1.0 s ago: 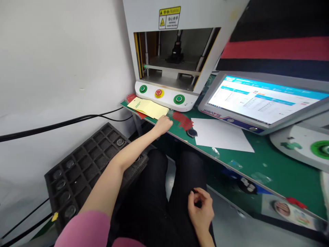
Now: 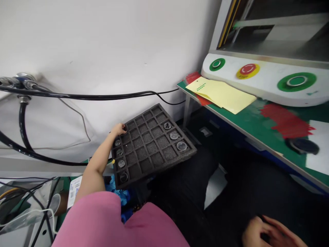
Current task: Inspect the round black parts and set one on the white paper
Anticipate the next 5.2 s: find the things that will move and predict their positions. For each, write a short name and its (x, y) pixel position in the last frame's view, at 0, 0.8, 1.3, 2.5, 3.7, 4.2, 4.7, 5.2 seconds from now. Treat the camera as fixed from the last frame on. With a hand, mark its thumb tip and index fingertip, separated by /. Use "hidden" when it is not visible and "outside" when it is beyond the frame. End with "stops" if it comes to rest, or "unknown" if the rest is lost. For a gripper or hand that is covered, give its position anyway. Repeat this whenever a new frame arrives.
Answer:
round black watch case: (124, 128) outside (321, 230) outside hidden hidden hidden hidden
left hand: (129, 127)/(127, 126) (292, 213)/(305, 219) (302, 213)/(290, 208) outside unknown

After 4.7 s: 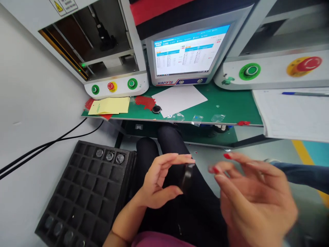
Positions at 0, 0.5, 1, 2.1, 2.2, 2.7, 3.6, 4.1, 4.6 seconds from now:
round black watch case: (187, 178) (191, 185) (190, 196) (193, 183) (193, 183) (194, 182) (190, 174) (190, 181) (191, 180)
left hand: (185, 198)/(177, 157) (194, 201)/(177, 171) (176, 196)/(189, 182) (201, 209)/(197, 165) (201, 210)/(198, 164) (201, 207)/(199, 165) (191, 174)/(198, 177) (197, 186)/(204, 185) (196, 185)/(206, 185)
right hand: (213, 174)/(242, 164) (194, 178)/(193, 158) (194, 194)/(195, 166) (200, 187)/(208, 162) (200, 186)/(207, 160) (198, 183)/(204, 160) (202, 175)/(214, 160) (196, 174)/(210, 163) (196, 173)/(205, 164)

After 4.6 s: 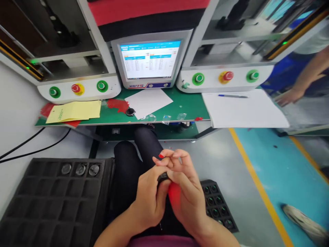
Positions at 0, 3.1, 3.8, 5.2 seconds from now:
round black watch case: (163, 178) (142, 181) (146, 204) (136, 193)
left hand: (168, 181)/(176, 179) (135, 168)/(142, 180) (144, 185)/(151, 187) (130, 178)/(139, 190)
right hand: (167, 170)/(173, 159) (142, 83)/(141, 79) (158, 182)/(169, 189) (164, 162)/(164, 163)

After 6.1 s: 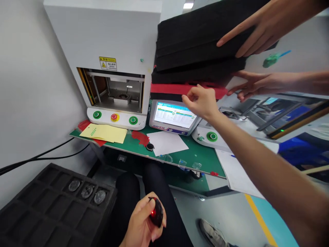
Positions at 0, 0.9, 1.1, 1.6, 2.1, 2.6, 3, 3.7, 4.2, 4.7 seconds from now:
round black watch case: (156, 212) (173, 244) (174, 238) (173, 233) (174, 231) (157, 195) (160, 183) (164, 149) (165, 140) (165, 140)
left hand: (155, 195)/(156, 212) (175, 225)/(173, 231) (174, 220)/(173, 228) (171, 217)/(172, 228) (173, 213)/(173, 221) (155, 182)/(160, 197) (161, 172)/(161, 186) (167, 139)/(166, 138) (164, 138)/(162, 134) (149, 144)/(146, 141)
right hand: (183, 99)/(188, 106) (187, 224)/(206, 231) (188, 218)/(205, 229) (189, 214)/(205, 222) (189, 209)/(204, 218) (181, 122)/(185, 124) (181, 130)/(183, 131) (161, 192)/(160, 189) (162, 191)/(161, 189) (161, 190)/(161, 189)

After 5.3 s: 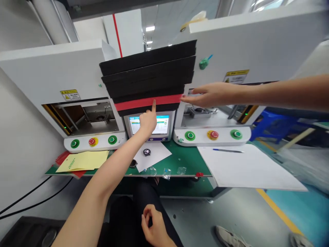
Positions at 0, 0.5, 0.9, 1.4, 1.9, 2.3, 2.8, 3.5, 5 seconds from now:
round black watch case: (133, 163) (133, 163) (135, 164) (142, 185) (141, 231) (140, 240) outside outside outside
left hand: (150, 116)/(153, 100) (144, 131)/(142, 124) (138, 165)/(134, 161) (136, 181)/(145, 185) (142, 227)/(147, 232) (140, 235)/(143, 242) outside outside outside/(156, 230)
right hand: (145, 213)/(144, 215) (143, 215)/(145, 215) (140, 217)/(142, 215) (140, 218)/(143, 215) (160, 221)/(170, 215) (158, 236)/(171, 229) (154, 240)/(168, 239) (158, 239)/(176, 229) (165, 236)/(174, 222)

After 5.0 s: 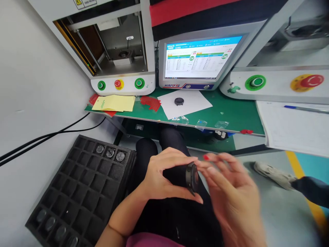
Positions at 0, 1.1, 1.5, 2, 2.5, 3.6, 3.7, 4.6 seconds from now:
round black watch case: (191, 178) (201, 185) (194, 178) (195, 178) (194, 188) (202, 216) (199, 214) (202, 226)
left hand: (210, 211)/(203, 161) (206, 206)/(220, 170) (204, 205)/(211, 159) (195, 174)/(200, 182) (194, 179)/(197, 188) (198, 185)/(214, 216) (196, 187)/(211, 214) (194, 198)/(212, 233)
right hand: (207, 167)/(218, 159) (206, 187)/(220, 181) (198, 172)/(203, 164) (191, 186)/(221, 178) (186, 195)/(208, 178) outside/(223, 208) outside/(221, 208) outside/(232, 223)

